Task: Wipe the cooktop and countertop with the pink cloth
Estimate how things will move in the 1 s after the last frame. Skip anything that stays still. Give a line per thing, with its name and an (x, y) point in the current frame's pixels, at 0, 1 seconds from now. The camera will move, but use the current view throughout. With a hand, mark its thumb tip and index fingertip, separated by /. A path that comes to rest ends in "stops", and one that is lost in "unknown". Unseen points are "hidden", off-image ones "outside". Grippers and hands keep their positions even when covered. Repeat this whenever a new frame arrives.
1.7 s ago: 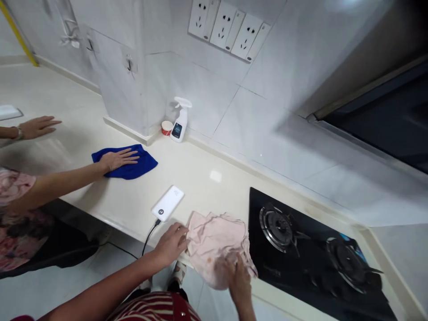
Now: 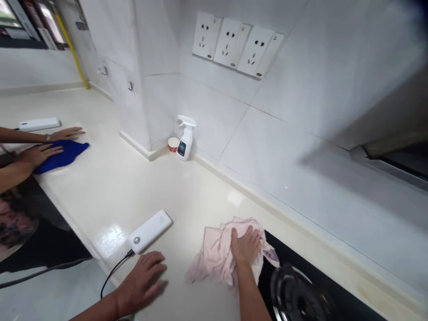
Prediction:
pink cloth: (229, 251) (198, 206)
left hand: (161, 280)/(167, 271) (173, 277)/(173, 251)
right hand: (236, 229)/(252, 228) (191, 196)/(186, 189)

